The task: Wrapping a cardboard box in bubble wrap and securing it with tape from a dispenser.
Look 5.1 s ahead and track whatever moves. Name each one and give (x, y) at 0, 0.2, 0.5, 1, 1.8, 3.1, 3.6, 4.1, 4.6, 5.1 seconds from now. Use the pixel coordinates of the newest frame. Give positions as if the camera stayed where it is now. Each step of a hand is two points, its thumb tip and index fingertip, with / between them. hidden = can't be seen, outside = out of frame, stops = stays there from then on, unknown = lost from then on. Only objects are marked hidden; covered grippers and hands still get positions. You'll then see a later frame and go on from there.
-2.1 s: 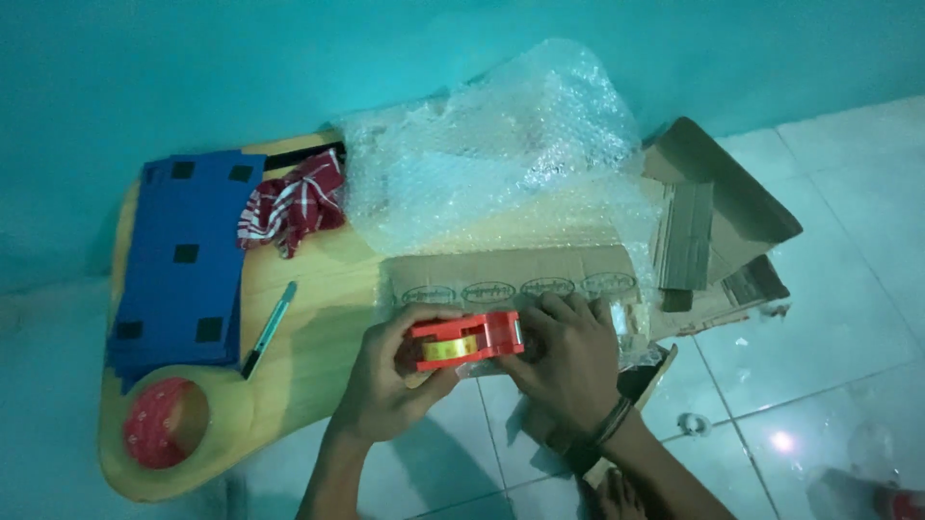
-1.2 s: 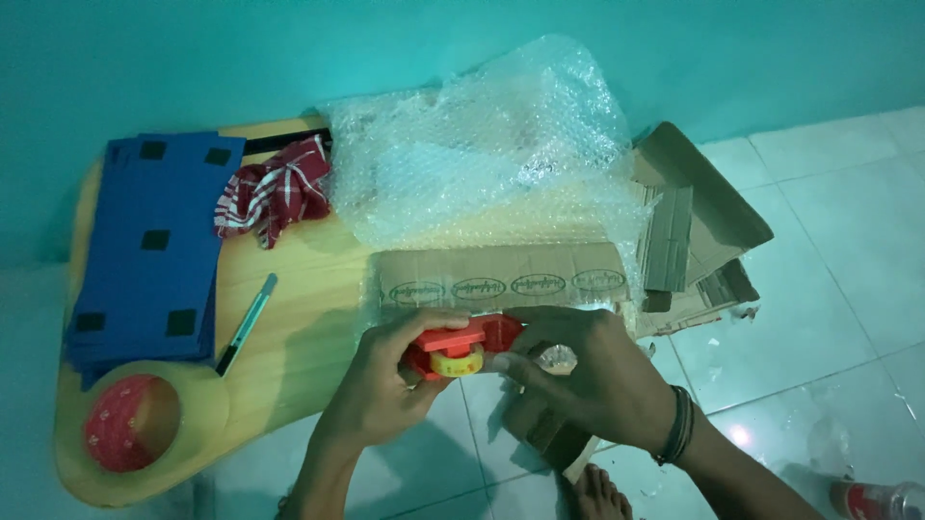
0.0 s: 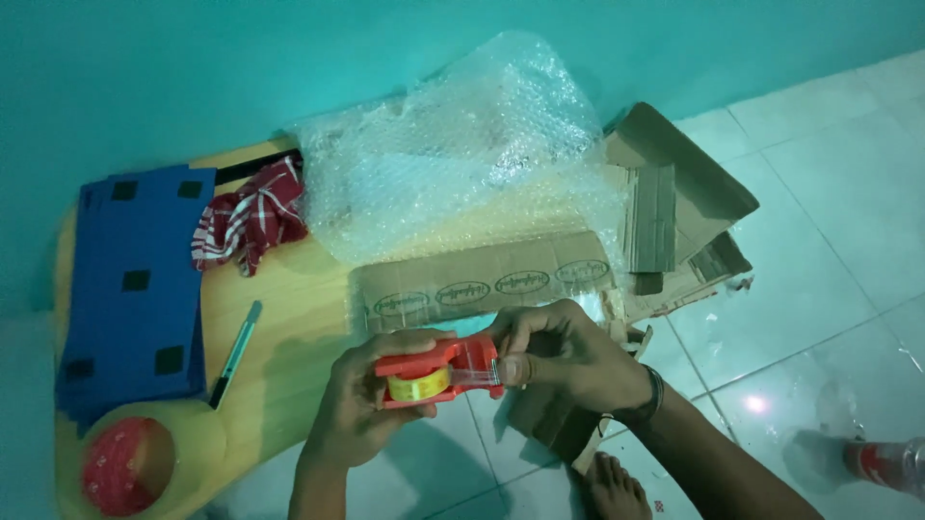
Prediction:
red tape dispenser: (439, 373) (441, 371) (441, 372) (392, 340) (348, 301) (348, 301) (348, 301) (348, 301) (285, 336) (228, 368)
left hand: (435, 415)/(429, 345) (436, 416)/(431, 345) (431, 409)/(429, 346) (394, 373)/(377, 318) (464, 304)/(462, 264) (414, 331)/(403, 347) (419, 330)/(409, 332) (404, 314)/(406, 305) (368, 286)/(356, 299) (264, 380)/(230, 349)
right hand: (503, 375)/(511, 376) (506, 374)/(512, 374) (518, 363)/(534, 365) (483, 367)/(514, 278) (477, 357)/(491, 284) (479, 342)/(469, 294) (446, 340)/(467, 292) (443, 337)/(470, 286) (440, 340)/(467, 284) (440, 340)/(464, 295)

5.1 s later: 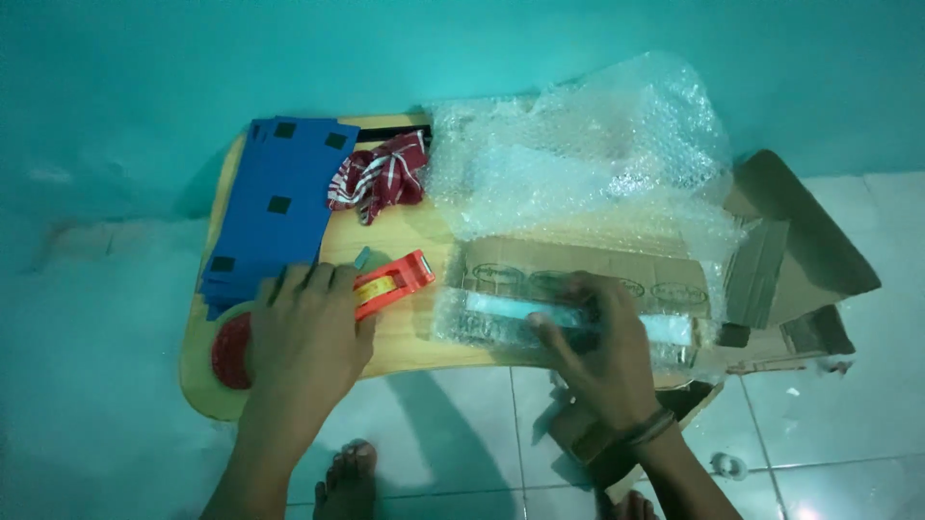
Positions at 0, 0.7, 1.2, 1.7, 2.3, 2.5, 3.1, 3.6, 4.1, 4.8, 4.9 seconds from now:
red tape dispenser: (387, 285) (448, 379) (455, 380) (482, 373) (498, 406) (491, 412) (405, 351) (390, 291) (407, 297) stops
left hand: (374, 316)/(353, 282) (400, 396)/(417, 352) (390, 403)/(423, 343) (416, 381)/(448, 339) (425, 432)/(462, 375) (433, 440)/(458, 384) (366, 391)/(375, 332) (361, 326)/(344, 277) (583, 434)/(565, 397) (562, 350)/(557, 347) (564, 337)/(557, 337)
right hand: (534, 323)/(566, 288) (485, 421)/(487, 377) (500, 442)/(498, 435) (537, 431)/(545, 434) (543, 449)/(565, 451) (541, 450)/(561, 457) (637, 440)/(615, 442) (589, 435)/(592, 423) (572, 439)/(567, 423) (603, 372)/(614, 346) (598, 357)/(607, 340)

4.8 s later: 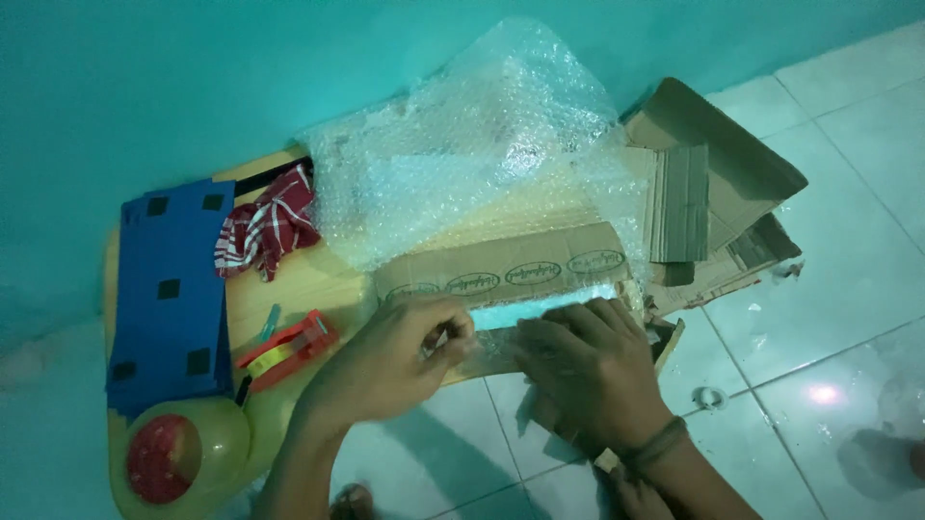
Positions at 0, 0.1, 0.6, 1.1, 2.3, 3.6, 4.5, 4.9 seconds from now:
red tape dispenser: (288, 351) (288, 351) (288, 351) (288, 351) (303, 379) (359, 431) (298, 341) (298, 355)
left hand: (467, 354)/(461, 352) (472, 336)/(466, 338) (466, 311)/(456, 322) (450, 293)/(451, 279) (285, 423)/(265, 373) (326, 466)/(318, 409) (294, 378)/(270, 346) (522, 435)/(506, 389)
right hand: (523, 358)/(526, 329) (515, 344)/(519, 324) (509, 349)/(523, 318) (503, 349)/(519, 314) (359, 428)/(333, 361) (447, 437)/(459, 439) (558, 415)/(557, 400) (547, 427)/(545, 405)

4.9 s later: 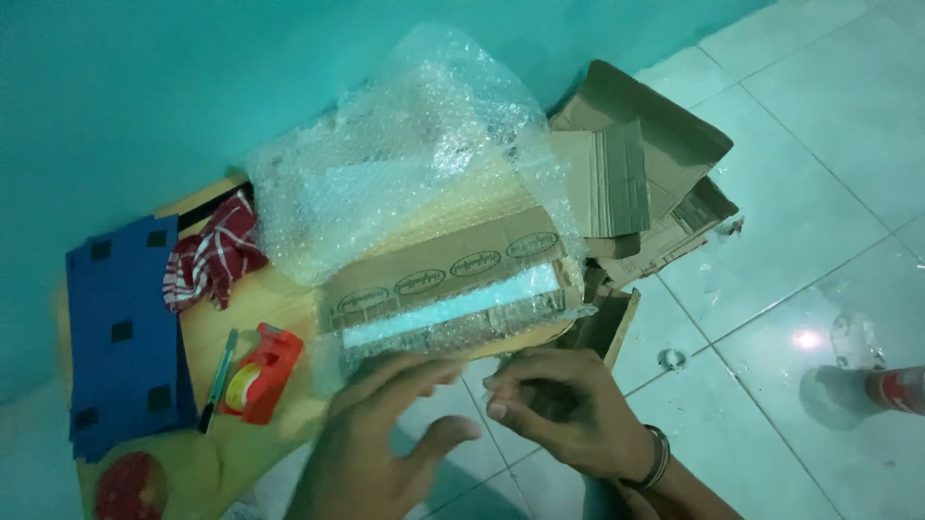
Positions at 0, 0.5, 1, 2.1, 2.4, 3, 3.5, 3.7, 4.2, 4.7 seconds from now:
flat cardboard box with oval logos: (448, 290) (448, 290) (448, 290) (448, 290) (448, 290) (448, 290) (453, 292) (452, 290) (469, 352) (463, 338)
bubble wrap sheet: (409, 170) (409, 170) (409, 170) (409, 170) (409, 170) (409, 170) (411, 173) (414, 170) (418, 203) (418, 205)
left hand: (470, 423)/(456, 382) (510, 315)/(505, 317) (521, 291)/(521, 284) (505, 266)/(498, 229) (516, 269)/(508, 230) (411, 387)/(376, 337) (393, 394)/(365, 356) (376, 393)/(363, 357) (373, 441)/(377, 410) (342, 399)/(340, 364)
right hand: (497, 412)/(493, 391) (568, 339)/(591, 288) (552, 316)/(569, 260) (530, 307)/(583, 244) (528, 302)/(579, 240) (548, 373)/(553, 362) (530, 362)/(523, 325) (539, 357)/(528, 332) (582, 420)/(551, 387) (590, 341)/(555, 314)

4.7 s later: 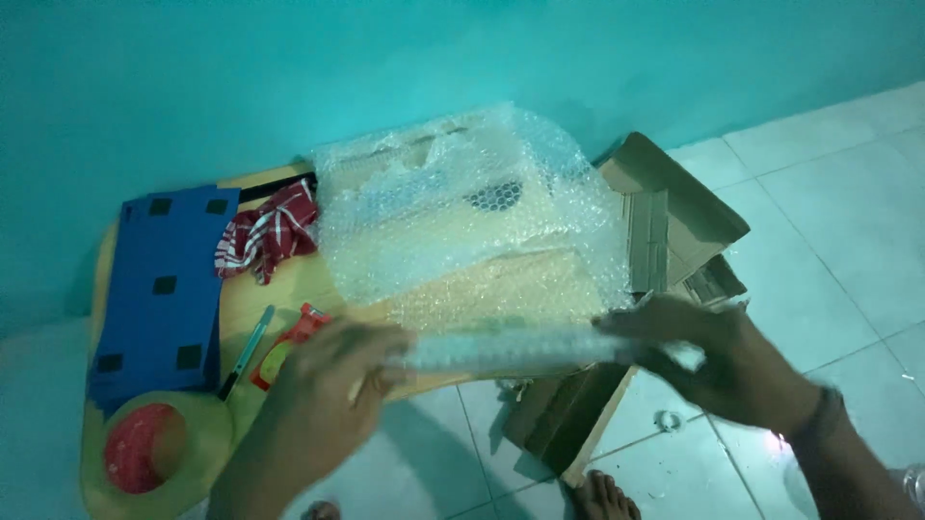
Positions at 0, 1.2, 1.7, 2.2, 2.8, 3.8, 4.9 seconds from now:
flat cardboard box with oval logos: (506, 347) (508, 345) (513, 345) (497, 340) (513, 373) (492, 339) (492, 339)
bubble wrap sheet: (474, 224) (480, 242) (486, 240) (485, 245) (483, 262) (489, 296) (493, 311)
left hand: (402, 374)/(407, 341) (420, 301)/(411, 289) (450, 328)/(428, 292) (450, 404)/(462, 326) (414, 420)/(445, 362) (407, 308)/(427, 252) (398, 284)/(399, 288)
right hand: (631, 365)/(605, 333) (584, 288)/(566, 261) (580, 291)/(569, 275) (570, 393)/(541, 341) (624, 418)/(559, 371) (545, 303)/(533, 212) (577, 287)/(571, 280)

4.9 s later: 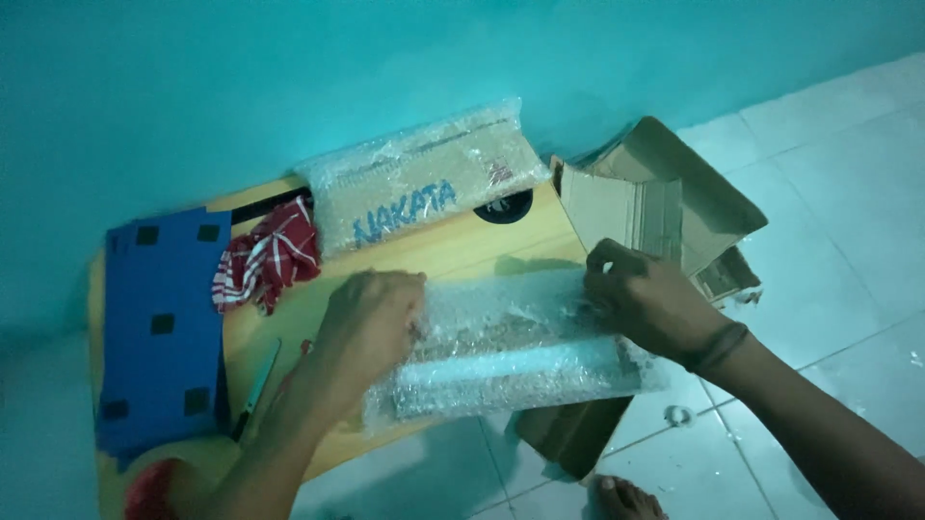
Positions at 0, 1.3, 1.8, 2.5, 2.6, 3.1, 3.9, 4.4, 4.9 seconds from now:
red tape dispenser: (296, 364) (296, 364) (296, 364) (296, 364) (296, 364) (289, 389) (393, 413) (379, 401) (405, 428)
flat cardboard box with oval logos: (506, 351) (492, 353) (491, 350) (491, 349) (484, 345) (458, 343) stops
bubble wrap sheet: (506, 329) (469, 344) (495, 334) (490, 336) (480, 335) (456, 336) stops
left hand: (404, 310)/(406, 314) (432, 400)/(427, 349) (435, 411)/(432, 362) (491, 421)/(479, 343) (478, 422)/(474, 348) (306, 436)/(265, 381) (360, 455)/(369, 389) (330, 434)/(346, 371) (341, 461)/(371, 395)
right hand: (597, 304)/(590, 296) (540, 405)/(530, 336) (557, 412)/(543, 355) (537, 414)/(526, 346) (548, 408)/(523, 342) (541, 413)/(519, 350) (442, 454)/(434, 399) (488, 425)/(505, 422) (483, 447)/(509, 425)

